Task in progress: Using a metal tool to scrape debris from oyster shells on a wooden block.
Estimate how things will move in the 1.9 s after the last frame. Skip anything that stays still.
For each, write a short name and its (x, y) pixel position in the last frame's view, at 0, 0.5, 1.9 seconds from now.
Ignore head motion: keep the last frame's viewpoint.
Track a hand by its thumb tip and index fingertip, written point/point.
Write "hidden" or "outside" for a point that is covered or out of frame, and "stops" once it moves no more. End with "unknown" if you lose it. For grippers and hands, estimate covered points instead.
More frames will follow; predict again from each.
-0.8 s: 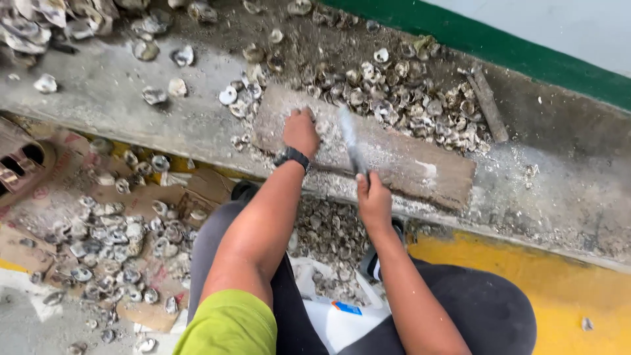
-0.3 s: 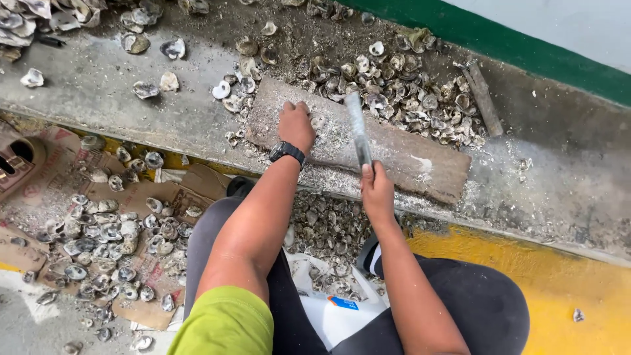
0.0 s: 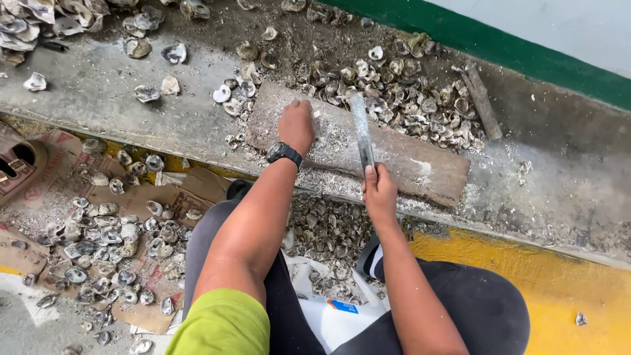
left hand: (307, 120)/(307, 114) (308, 121)/(315, 108) (164, 202)/(139, 184)
right hand: (368, 166)/(365, 175) (363, 169)/(360, 176) (352, 176)/(360, 183)

